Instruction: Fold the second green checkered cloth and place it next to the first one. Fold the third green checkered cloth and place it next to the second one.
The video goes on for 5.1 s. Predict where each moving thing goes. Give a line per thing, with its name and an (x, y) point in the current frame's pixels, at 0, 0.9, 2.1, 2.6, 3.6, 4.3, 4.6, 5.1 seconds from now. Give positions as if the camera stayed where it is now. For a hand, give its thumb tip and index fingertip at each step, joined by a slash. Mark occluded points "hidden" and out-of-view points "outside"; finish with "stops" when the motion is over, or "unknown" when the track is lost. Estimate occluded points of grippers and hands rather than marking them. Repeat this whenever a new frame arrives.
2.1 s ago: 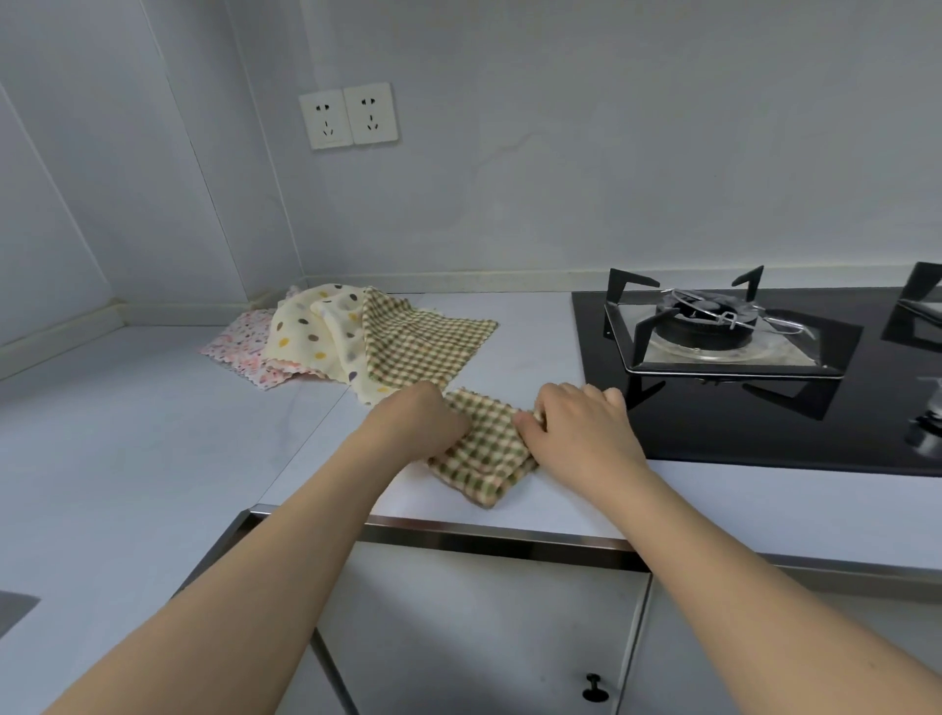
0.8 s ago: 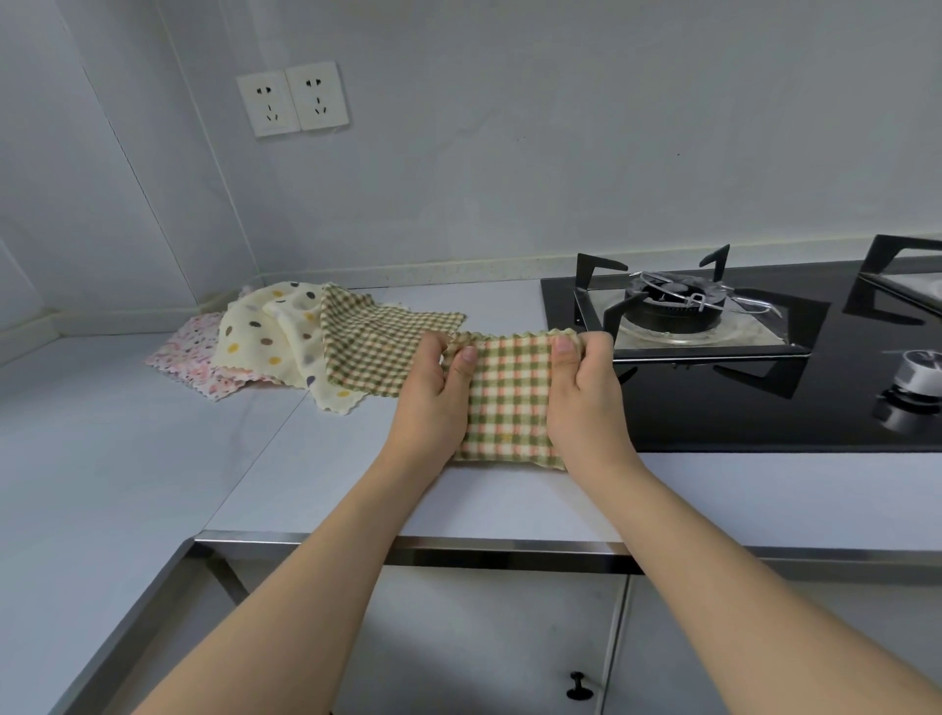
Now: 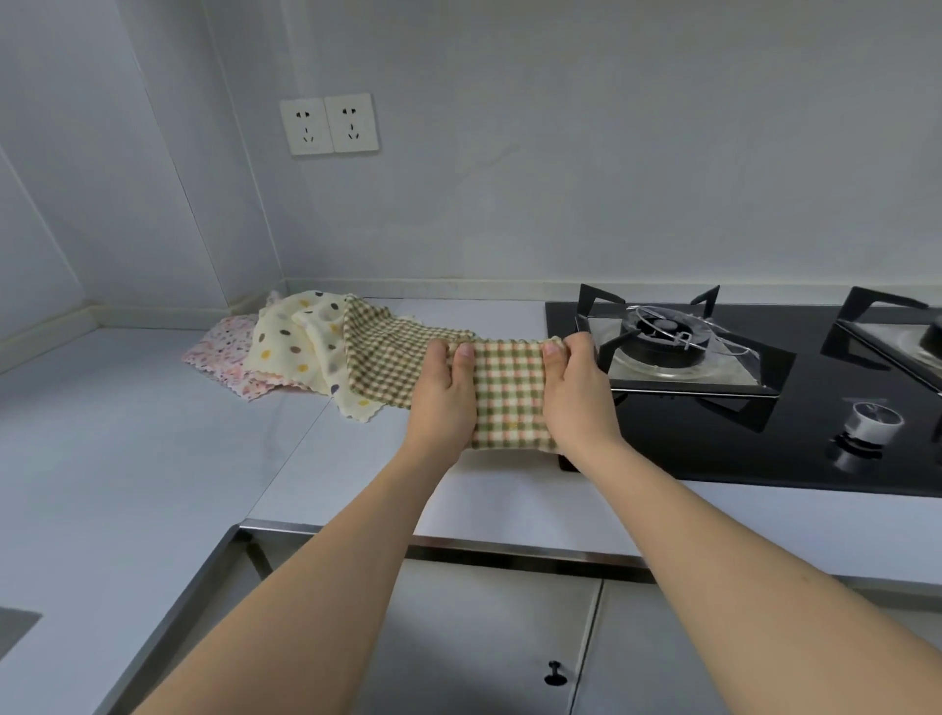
green checkered cloth: (509, 394) (681, 216) outside outside outside outside stops
left hand: (463, 339)/(463, 369) (648, 98)/(641, 131) outside outside outside outside (926, 204)/(890, 185) (672, 206)/(646, 186)
right hand: (555, 336)/(555, 356) (765, 92)/(754, 130) outside outside outside outside outside (743, 192)/(721, 178)

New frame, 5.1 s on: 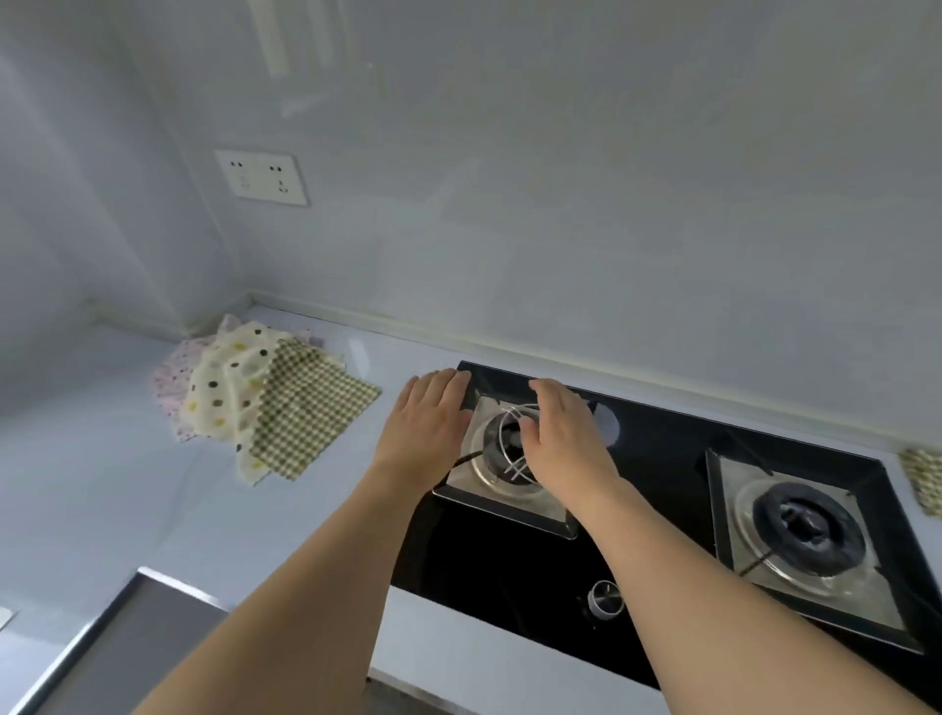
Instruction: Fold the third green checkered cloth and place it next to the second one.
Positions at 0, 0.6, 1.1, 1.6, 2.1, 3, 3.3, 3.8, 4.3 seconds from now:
green checkered cloth: (305, 405) (305, 405) (321, 403) (300, 438) (275, 527) (313, 484) (311, 493) (314, 482) (301, 495)
left hand: (465, 407)/(463, 370) (273, 439)/(285, 446) (297, 451)/(299, 455) (160, 472)/(182, 456) (103, 517)/(95, 526) (196, 538)/(228, 532) (189, 559)/(223, 544) (198, 525)/(205, 532) (189, 537)/(179, 543)
right hand: (525, 412)/(531, 376) (353, 414)/(345, 401) (353, 420)/(350, 418) (274, 463)/(276, 457) (231, 524)/(215, 518) (319, 546)/(314, 537) (327, 548)/(319, 543) (302, 555)/(316, 525) (302, 544)/(310, 547)

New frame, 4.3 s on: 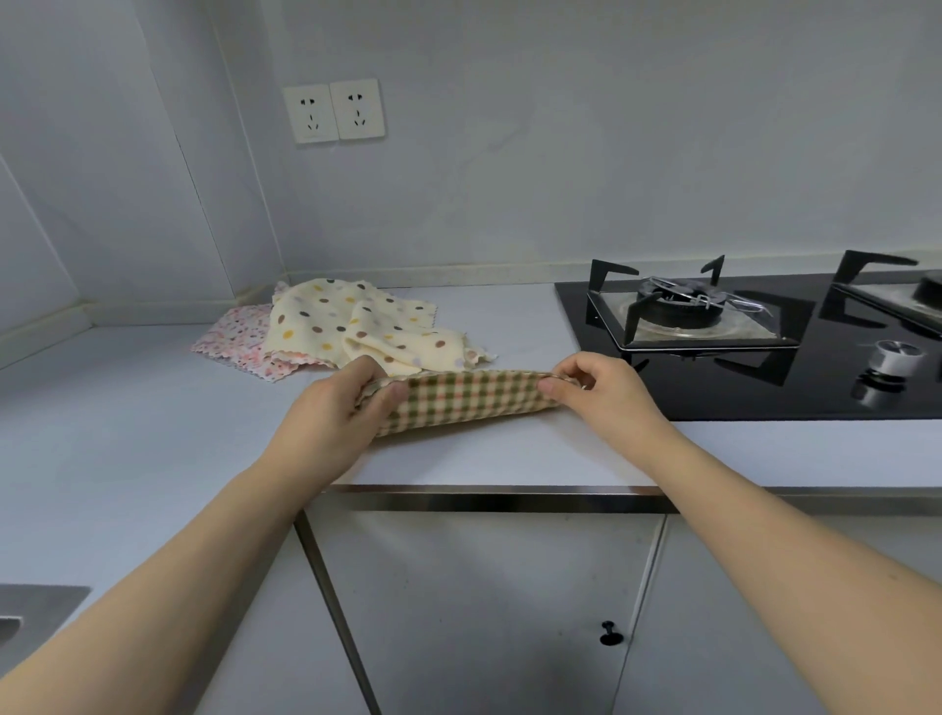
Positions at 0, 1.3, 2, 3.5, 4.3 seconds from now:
green checkered cloth: (464, 398) (468, 420) (488, 419) (454, 417) (441, 442)
left hand: (402, 380)/(381, 401) (438, 435)/(442, 397) (432, 433)/(430, 402) (337, 426)/(398, 427) (392, 438)/(418, 417)
right hand: (539, 382)/(547, 388) (486, 395)/(486, 374) (524, 369)/(528, 348) (465, 412)/(471, 382) (465, 417)/(460, 426)

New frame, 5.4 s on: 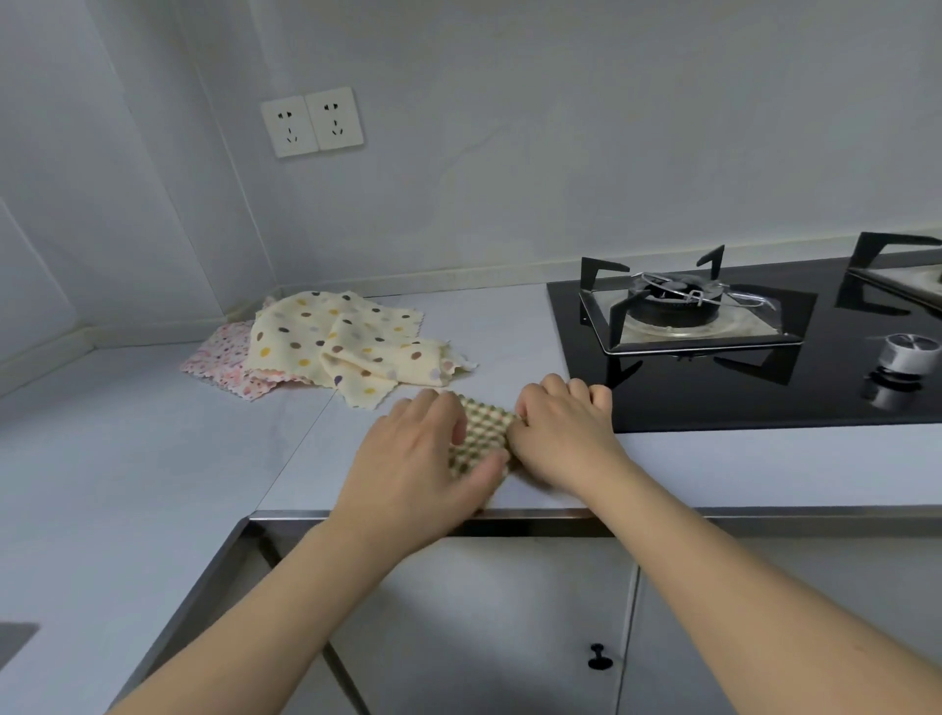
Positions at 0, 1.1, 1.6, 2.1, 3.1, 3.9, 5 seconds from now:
green checkered cloth: (483, 433) (484, 441) (518, 393) (524, 400) (615, 374) (724, 40) outside
left hand: (495, 447)/(454, 440) (467, 384)/(456, 392) (479, 349)/(479, 352) (471, 353)/(470, 382) (495, 304)/(493, 348) (623, 101)/(623, 132) outside
right hand: (522, 412)/(517, 410) (518, 375)/(526, 369) (556, 335)/(544, 366) (570, 337)/(563, 349) (646, 289)/(627, 309) (769, 77)/(756, 123) outside

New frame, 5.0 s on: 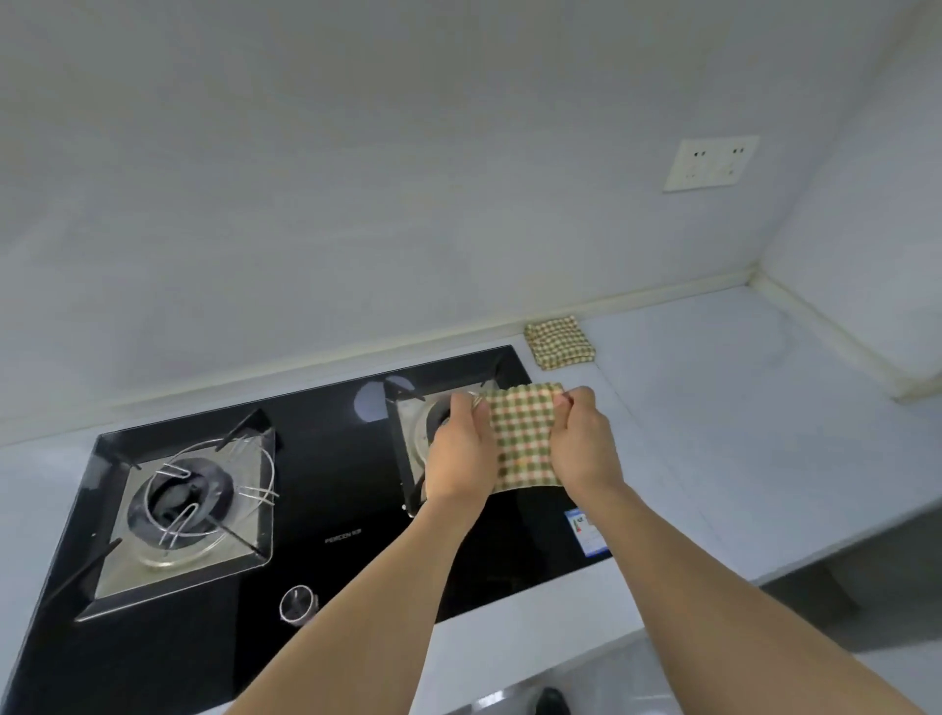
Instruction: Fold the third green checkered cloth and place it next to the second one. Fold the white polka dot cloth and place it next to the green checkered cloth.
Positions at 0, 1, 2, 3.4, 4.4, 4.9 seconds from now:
green checkered cloth: (523, 436) (569, 336) (574, 328) (556, 342) hidden hidden
left hand: (480, 399)/(483, 414) (536, 335)/(540, 334) (524, 328)/(528, 311) (303, 321)/(292, 286) outside outside
right hand: (564, 391)/(560, 406) (581, 323)/(582, 330) (587, 307)/(586, 317) (396, 333)/(397, 291) outside outside

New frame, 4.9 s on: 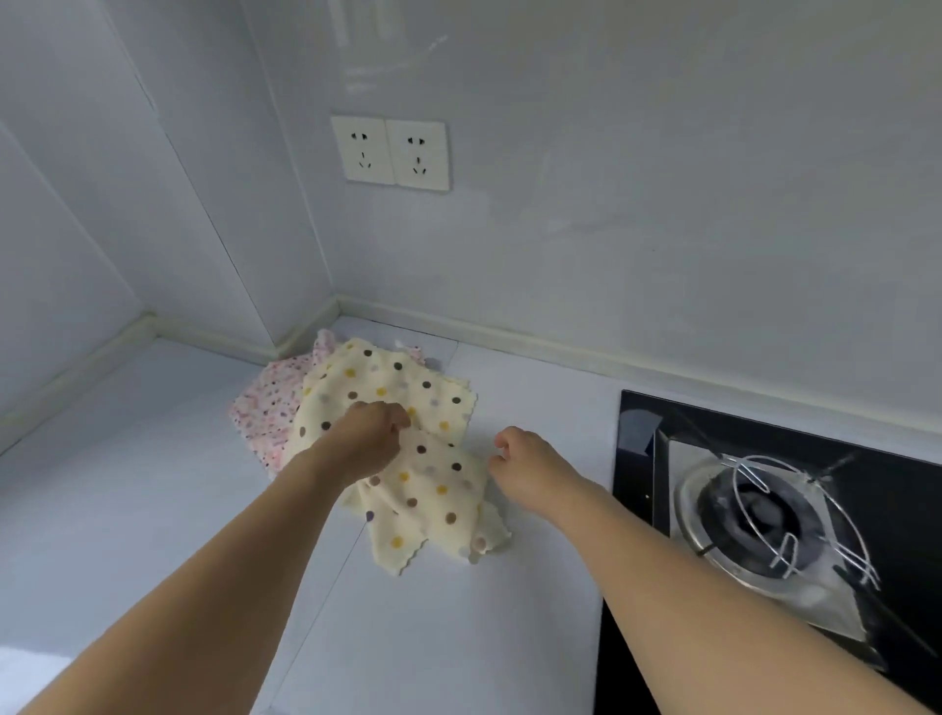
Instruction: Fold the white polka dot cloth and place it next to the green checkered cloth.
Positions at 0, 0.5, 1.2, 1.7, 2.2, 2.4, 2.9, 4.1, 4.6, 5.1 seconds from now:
white polka dot cloth: (422, 486) (430, 491) outside outside outside outside (433, 670) (428, 632) (429, 623) (431, 623)
left hand: (383, 421)/(410, 423) (419, 434)/(427, 428) outside (268, 570)/(281, 587) outside outside (337, 611)/(342, 625) (366, 587)/(370, 593) (356, 568)/(350, 578) (355, 571)/(349, 564)
right hand: (497, 455)/(497, 440) (479, 470)/(478, 466) outside (569, 590)/(572, 599) (529, 712)/outside outside (516, 609)/(515, 616) (529, 583)/(520, 584) (536, 578)/(532, 571) (532, 577)/(526, 563)

